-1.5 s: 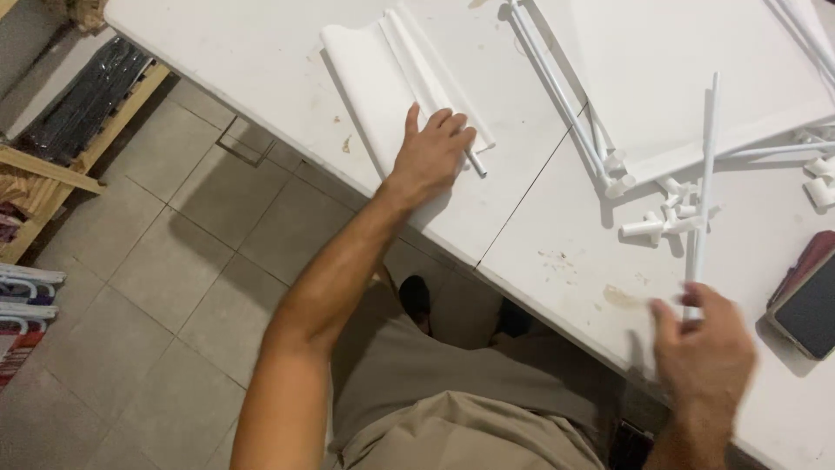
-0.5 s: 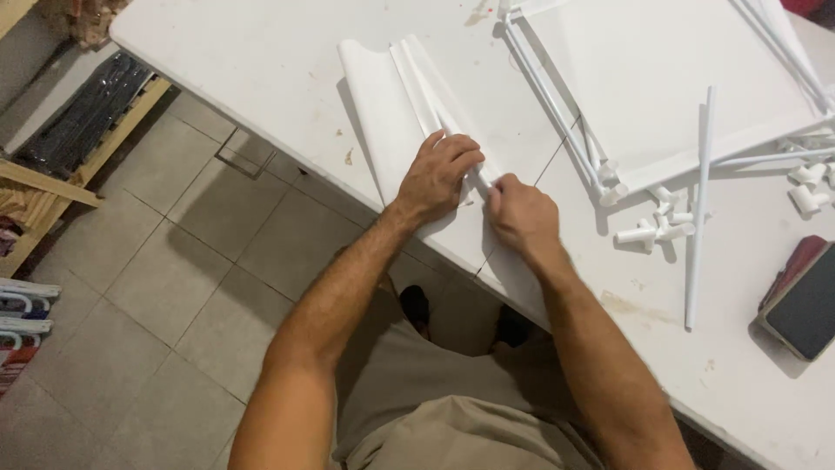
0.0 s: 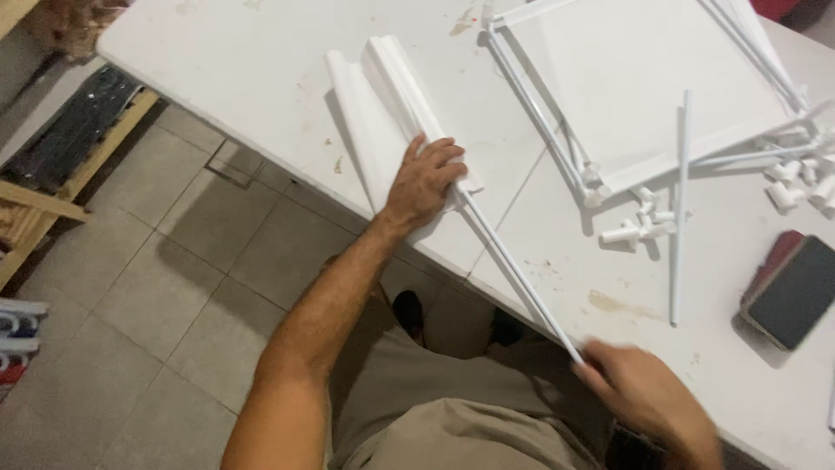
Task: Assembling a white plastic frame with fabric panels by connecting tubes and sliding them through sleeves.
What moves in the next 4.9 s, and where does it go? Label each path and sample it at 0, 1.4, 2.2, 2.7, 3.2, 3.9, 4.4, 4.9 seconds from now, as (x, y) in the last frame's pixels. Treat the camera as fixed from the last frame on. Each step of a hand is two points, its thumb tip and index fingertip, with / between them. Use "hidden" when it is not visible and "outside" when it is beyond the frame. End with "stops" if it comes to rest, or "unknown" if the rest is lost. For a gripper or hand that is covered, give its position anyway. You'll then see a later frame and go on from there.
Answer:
white folded fabric panel: (395, 120) (392, 119) (393, 125) (422, 137) (458, 173) (464, 157) (146, 37) (313, 71)
thin white tube: (514, 269) (679, 167) stops
left hand: (454, 176)/(461, 176) (426, 162)/(435, 153) (456, 140)/(413, 130) (445, 188)/(455, 185) (452, 236)/(439, 220) (452, 236)/(453, 228) (233, 21)/(235, 34) (326, 129)/(327, 129)
right hand: (578, 370)/(583, 370) (562, 318)/(575, 323) (560, 312)/(575, 321) (560, 312)/(575, 317) (472, 273)/(489, 241) (485, 270)/(500, 258) (483, 273)/(494, 264) (476, 274)/(488, 267)

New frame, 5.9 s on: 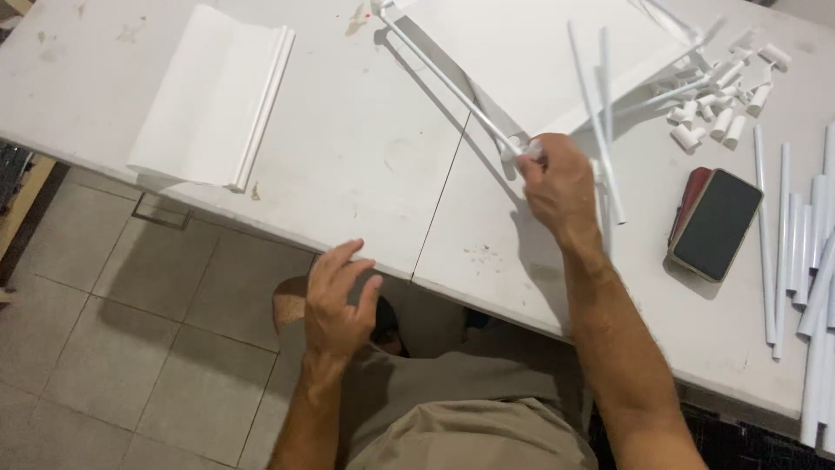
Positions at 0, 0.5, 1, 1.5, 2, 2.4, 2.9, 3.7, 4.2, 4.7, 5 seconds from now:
thin white tube: (607, 131) (607, 131) (607, 131) (686, 169) (712, 160) hidden hidden hidden hidden hidden hidden
thin white tube: (596, 124) (596, 124) (611, 170) (677, 126) (673, 150) hidden hidden hidden hidden hidden hidden
white tube frame with fabric panel: (548, 52) (402, 95) (447, 106) (460, 94) (470, 98) (474, 102) (474, 103) (473, 103) (472, 103) (473, 103) (495, 118)
left hand: (379, 277)/(373, 265) (403, 240)/(398, 206) (418, 213)/(402, 195) (417, 215)/(400, 196) (409, 215)/(393, 196) (411, 214)/(396, 196) (408, 215)/(392, 196) (409, 216)/(393, 199) (408, 216)/(392, 198) (419, 213)/(400, 195) (406, 227)/(386, 212)
right hand: (520, 159)/(532, 148) (490, 224)/(493, 217) (612, 247)/(642, 233) (647, 218)/(664, 217) (675, 212)/(685, 221) (811, 266)/(828, 268) (774, 264)/(805, 271) (758, 263)/(792, 270) (760, 258)/(790, 269) (642, 267)/(653, 270) (463, 319)/(471, 287)

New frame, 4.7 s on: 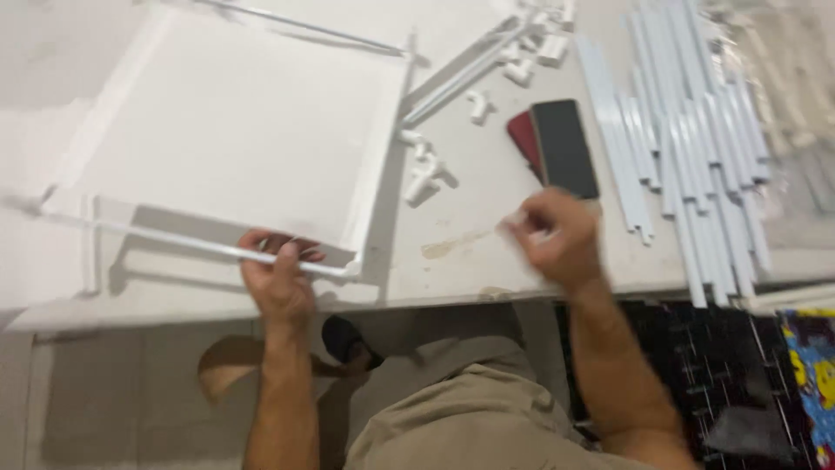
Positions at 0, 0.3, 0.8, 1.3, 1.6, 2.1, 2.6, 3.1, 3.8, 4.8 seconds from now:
white tube frame with fabric panel: (241, 137) (184, 176) outside outside hidden outside outside outside outside outside
left hand: (291, 245)/(264, 234) (258, 275)/(235, 266) unknown
right hand: (506, 216)/(515, 217) (327, 353)/(308, 326) outside outside outside outside outside outside outside outside

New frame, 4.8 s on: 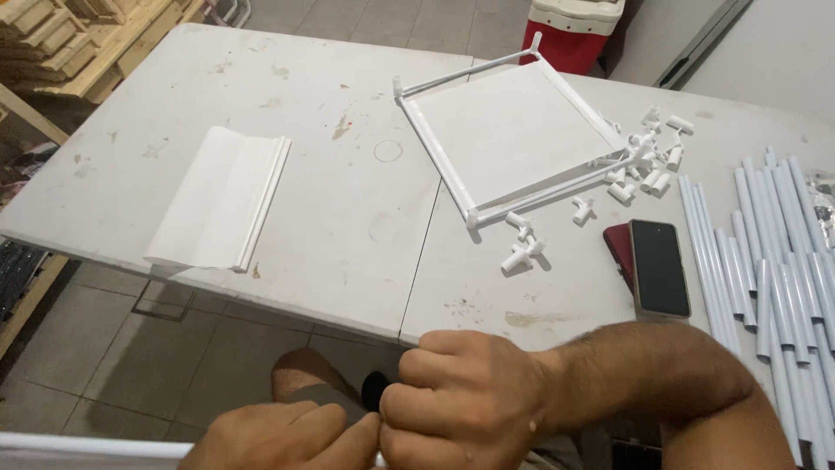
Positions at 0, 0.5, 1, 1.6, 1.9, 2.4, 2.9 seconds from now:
white tube frame with fabric panel: (104, 456) (109, 456) (116, 456) outside outside outside outside
left hand: (365, 443)/(354, 458) (365, 440)/(353, 462) (365, 443)/outside (369, 461)/(349, 459) (346, 464)/(359, 434) (338, 454)/(328, 457) (368, 402)/(337, 409)
right hand: (389, 449)/(419, 433) (401, 447)/(440, 443) (393, 453)/(444, 441) outside/(427, 437) outside/(439, 415) (399, 424)/(426, 385) (376, 432)/(374, 389)

